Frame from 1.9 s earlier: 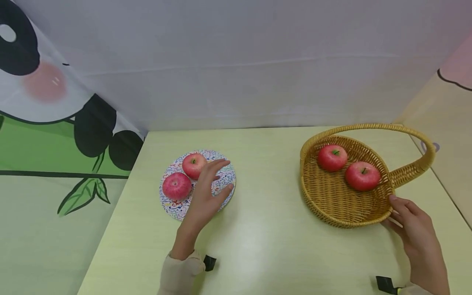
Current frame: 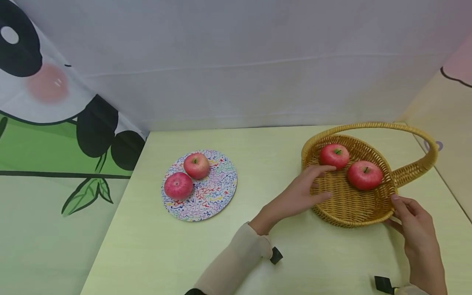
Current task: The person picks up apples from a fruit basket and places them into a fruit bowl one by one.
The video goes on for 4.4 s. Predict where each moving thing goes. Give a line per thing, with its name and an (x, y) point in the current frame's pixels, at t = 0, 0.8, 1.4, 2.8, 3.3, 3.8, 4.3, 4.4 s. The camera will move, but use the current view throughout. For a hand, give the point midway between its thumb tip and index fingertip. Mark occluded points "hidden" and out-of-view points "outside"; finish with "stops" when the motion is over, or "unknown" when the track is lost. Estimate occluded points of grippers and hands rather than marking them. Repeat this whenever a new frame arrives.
red apple: (365, 175) (365, 175) (365, 175) (369, 175) (370, 178) (365, 181) (359, 184) (358, 186)
left hand: (327, 181) (349, 177) (357, 176) (362, 174) (364, 180) (359, 182) (355, 184) (354, 186)

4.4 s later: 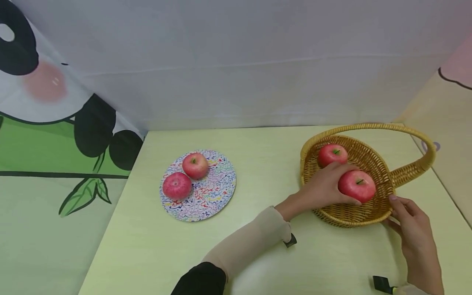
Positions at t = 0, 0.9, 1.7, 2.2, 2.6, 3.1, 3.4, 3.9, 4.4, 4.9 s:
red apple: (357, 186) (334, 191) (288, 188) (258, 180) (238, 178) (221, 177) (217, 177) stops
left hand: (353, 186) (327, 194) (282, 190) (253, 181) (232, 177) (214, 174) (210, 175) (209, 174) (208, 176) (207, 178)

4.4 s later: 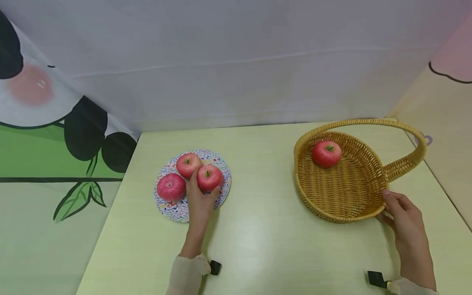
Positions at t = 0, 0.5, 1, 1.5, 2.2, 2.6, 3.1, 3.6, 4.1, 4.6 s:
left hand: (202, 176) (201, 178) (200, 180) (200, 179) (221, 174) (245, 175) (278, 186) (303, 184) (317, 171) (322, 161)

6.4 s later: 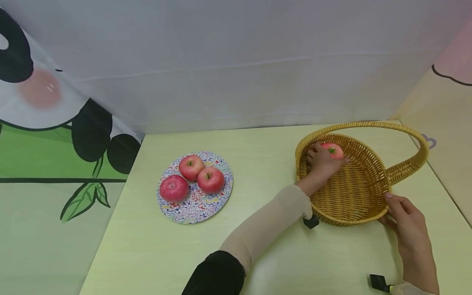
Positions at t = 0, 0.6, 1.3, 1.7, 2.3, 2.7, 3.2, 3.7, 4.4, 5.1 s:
red apple: (331, 153) (331, 154) (339, 157) (339, 161) (345, 174) (339, 188) (320, 193) (295, 192) (256, 193) (224, 201)
left hand: (326, 149) (323, 153) (334, 157) (337, 161) (341, 173) (334, 187) (315, 192) (290, 190) (251, 191) (217, 198)

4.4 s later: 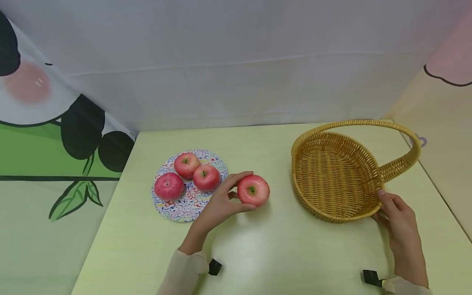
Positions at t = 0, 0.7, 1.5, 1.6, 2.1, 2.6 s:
red apple: (253, 191) (220, 199) (192, 203) stops
left hand: (247, 189) (213, 196) (184, 197) stops

